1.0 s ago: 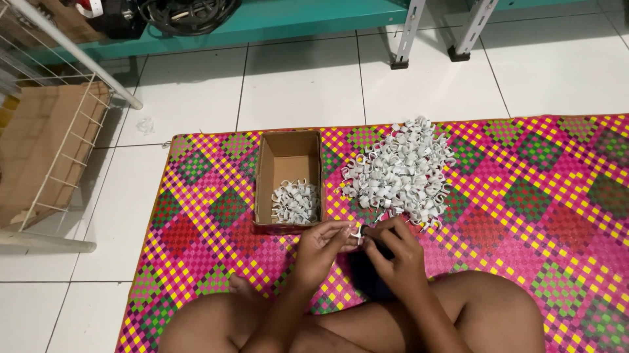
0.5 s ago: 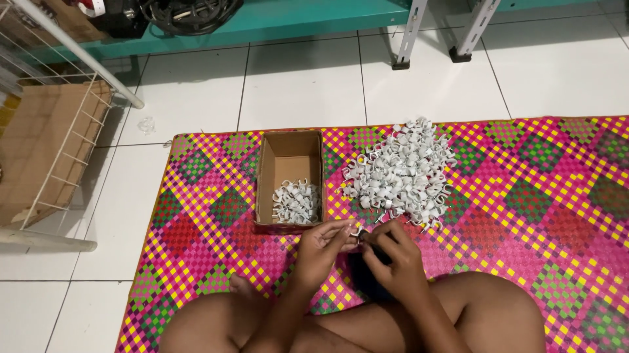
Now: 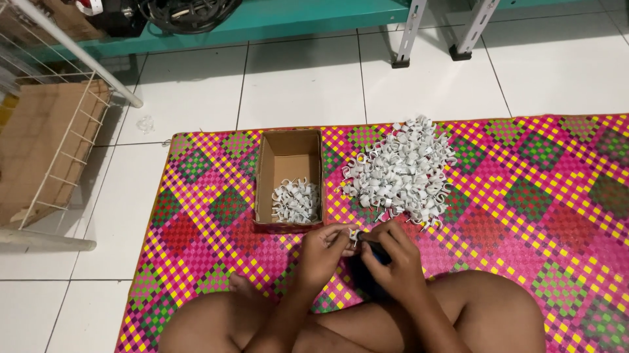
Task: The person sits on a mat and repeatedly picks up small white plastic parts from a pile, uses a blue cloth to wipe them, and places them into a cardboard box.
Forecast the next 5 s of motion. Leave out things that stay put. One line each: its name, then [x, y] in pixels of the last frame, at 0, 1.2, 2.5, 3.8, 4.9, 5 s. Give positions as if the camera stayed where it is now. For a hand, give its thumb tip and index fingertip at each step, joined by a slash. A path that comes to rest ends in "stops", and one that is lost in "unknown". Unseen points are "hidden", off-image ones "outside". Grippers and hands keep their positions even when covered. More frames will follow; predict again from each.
right hand: [365, 250]/[366, 238] [365, 249]/[365, 241] [369, 241]/[370, 229] [366, 244]/[364, 234] [372, 238]/[374, 228] [368, 244]/[371, 232]

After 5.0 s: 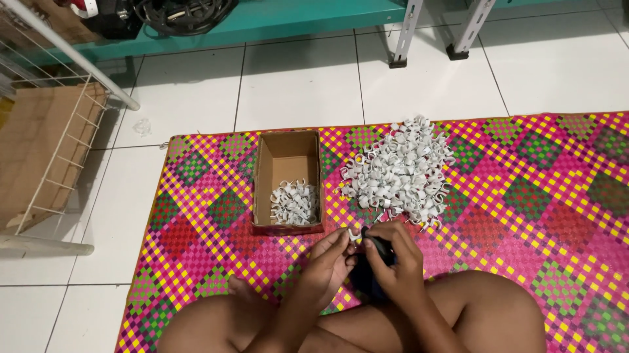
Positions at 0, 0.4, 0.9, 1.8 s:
small white plastic clip: [355, 236] [357, 236] [278, 205] hidden
small black hand tool: [380, 246] [382, 247] [326, 329] [391, 298]
left hand: [344, 237]/[358, 230] [347, 239]/[358, 232] [285, 202]/[283, 201] [370, 225]/[379, 217]
right hand: [366, 245]/[369, 234] [369, 244]/[372, 234] [333, 333]/[320, 324] [399, 302]/[384, 298]

